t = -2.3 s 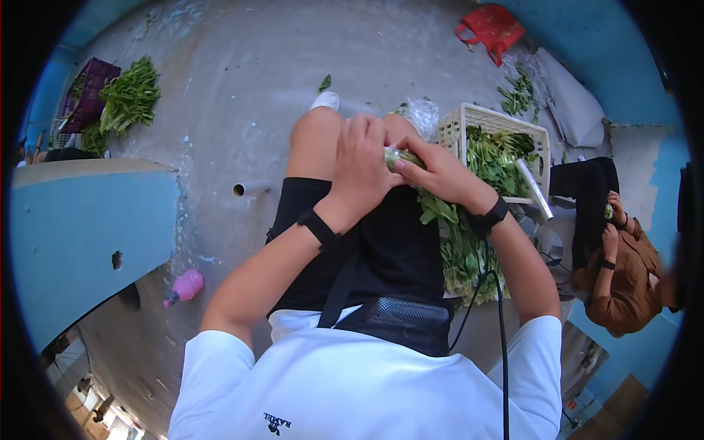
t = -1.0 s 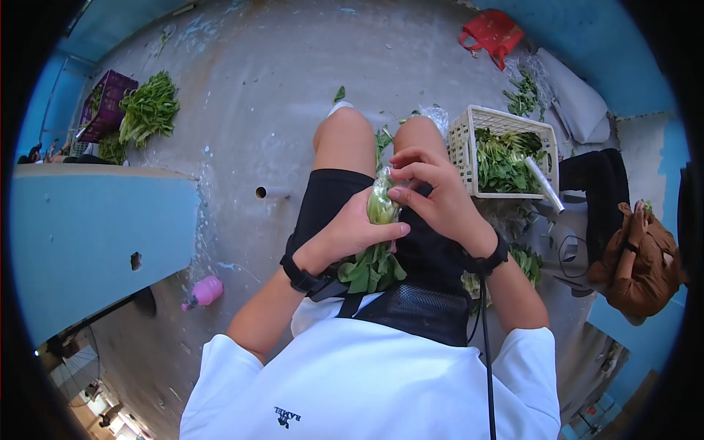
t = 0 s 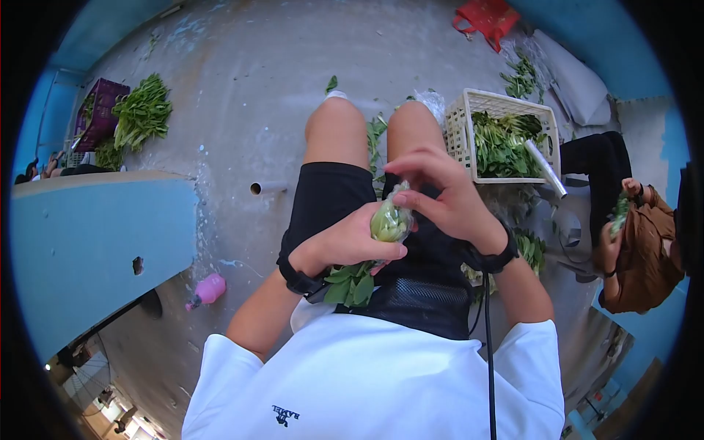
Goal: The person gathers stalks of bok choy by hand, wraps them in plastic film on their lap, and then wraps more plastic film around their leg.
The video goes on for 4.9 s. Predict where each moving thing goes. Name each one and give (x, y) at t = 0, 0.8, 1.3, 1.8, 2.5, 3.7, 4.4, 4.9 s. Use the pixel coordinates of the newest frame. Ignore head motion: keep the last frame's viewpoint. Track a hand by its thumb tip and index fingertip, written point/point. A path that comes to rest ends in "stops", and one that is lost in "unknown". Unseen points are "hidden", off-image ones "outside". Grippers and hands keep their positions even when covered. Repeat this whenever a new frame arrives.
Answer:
film-wrapped bok choy bunch: (372, 244) (377, 235) (387, 227) (424, 210) (558, 249) hidden hidden hidden
left hand: (405, 250)/(411, 228) (401, 235)/(400, 229) (405, 232)/(410, 220) (430, 226)/(432, 224) (381, 170)/(383, 163) (313, 156)/(304, 138) (306, 145)/(304, 152) (259, 195)/(249, 185)
right hand: (398, 195)/(391, 177) (387, 187)/(389, 183) (412, 174)/(405, 176) (474, 167)/(466, 147) (544, 260)/(547, 262) (464, 209)/(464, 207) unknown

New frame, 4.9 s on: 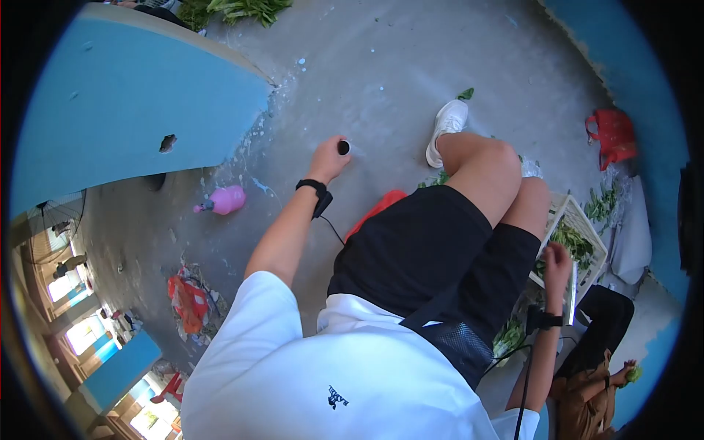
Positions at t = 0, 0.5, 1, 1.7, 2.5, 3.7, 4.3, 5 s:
roll of plastic film: (347, 148) (371, 299) (506, 323) (517, 300) (533, 320) (528, 352) (529, 352) (551, 284)
left hand: (350, 157)/(344, 139) (348, 299)/(365, 243) (512, 339)/(532, 287) (520, 333)/(534, 279) (524, 362)/(537, 305) (503, 374)/(531, 337) (506, 376)/(541, 336) (568, 287)/(577, 239)
right hand: (546, 248)/(547, 243) (443, 281)/(456, 242) (519, 308)/(523, 307) (514, 306)/(526, 307) (528, 343)/(535, 339) (530, 381)/(540, 362) (533, 373)/(540, 365) (583, 278)/(579, 278)

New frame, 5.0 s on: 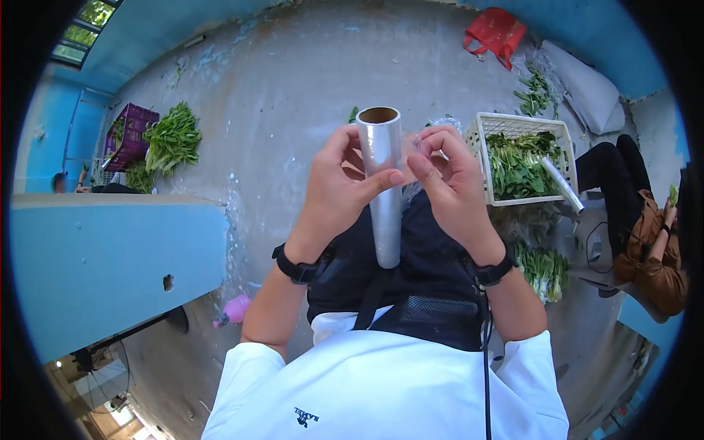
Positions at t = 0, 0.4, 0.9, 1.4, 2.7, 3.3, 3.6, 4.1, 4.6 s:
roll of plastic film: (384, 189) (401, 195) (392, 201) (400, 210) (400, 209) (402, 206) (399, 202) (402, 202) (407, 197)
left hand: (404, 177)/(382, 140) (402, 160)/(390, 142) (387, 160)/(382, 144) (384, 164)/(386, 159) (380, 160)/(386, 161) (372, 154)/(385, 159) (371, 153)/(384, 157) (374, 154)/(384, 157) (392, 145)/(394, 150)
right hand: (410, 157)/(416, 161) (429, 135)/(431, 143) (408, 173)/(407, 182) (409, 191)/(414, 203) (414, 223)/(420, 235) (424, 220)/(423, 236) (425, 228)/(427, 242) (434, 225)/(433, 236) (449, 212)/(445, 220)

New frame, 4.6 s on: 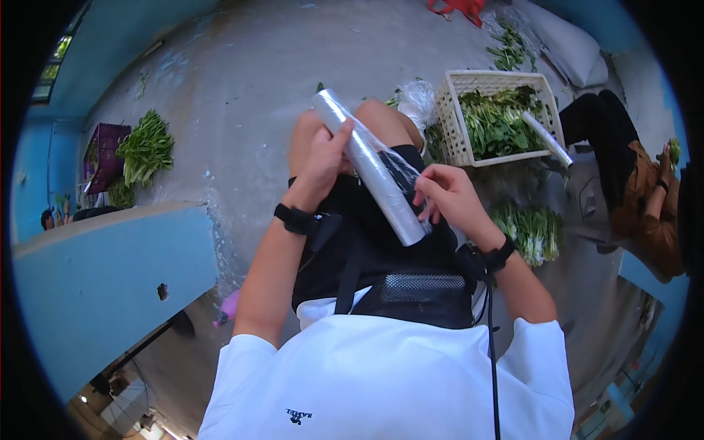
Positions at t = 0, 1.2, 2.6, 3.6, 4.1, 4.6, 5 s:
sheet of clear plastic film: (400, 174) (402, 185) (397, 168) (403, 166) (400, 159) (393, 163) (404, 167)
left hand: (346, 117)/(351, 122) (378, 120)/(353, 129) (366, 122)/(343, 129) (365, 129)/(349, 130) (366, 135)/(332, 130) (367, 134)/(328, 131) (377, 133)/(336, 127)
right hand: (417, 181)/(414, 190) (390, 139)/(399, 140) (401, 126)/(402, 133) (395, 116)/(400, 126) (422, 118)/(421, 122) (438, 205)/(431, 201) (399, 153)/(404, 120)

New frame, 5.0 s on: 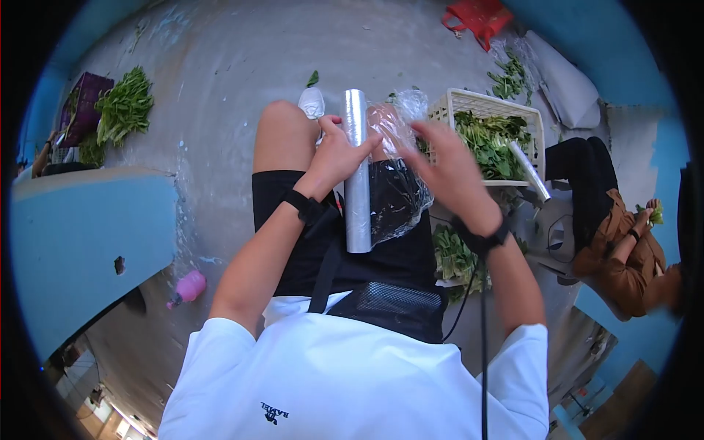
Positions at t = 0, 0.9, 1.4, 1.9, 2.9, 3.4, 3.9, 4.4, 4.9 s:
roll of plastic film: (356, 173) (352, 174) (352, 173) (352, 175) (351, 183) (351, 181) (326, 175) (251, 135) (158, 182)
sheet of clear plastic film: (398, 176) (397, 168) (398, 171) (402, 178) (392, 171) (405, 173) (413, 171) (423, 170) (417, 165)
left hand: (379, 137)/(336, 121) (366, 139)/(346, 129) (368, 133)/(354, 135) (360, 129)/(349, 138) (357, 135)/(351, 144) (342, 132)/(339, 146) (302, 135)/(308, 146) (219, 106)/(228, 117) (143, 172)/(138, 169)
right hand: (403, 163)/(414, 132) (431, 184)/(434, 142) (364, 106)/(368, 106) (364, 106)/(380, 108) (384, 200)/(402, 122) (393, 216)/(415, 131) (402, 215)/(434, 134) (414, 213)/(450, 139) (412, 210)/(441, 136)

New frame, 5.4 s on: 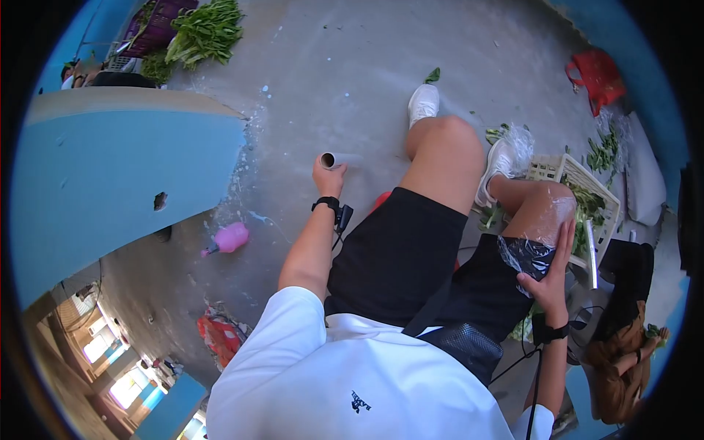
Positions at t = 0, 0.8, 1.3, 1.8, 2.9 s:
roll of plastic film: (339, 161) (356, 172) hidden hidden hidden
left hand: (344, 163)/(331, 155) (335, 185)/(304, 167) (506, 261)/(485, 246) (493, 276)/(487, 226) (544, 214)/(546, 204)

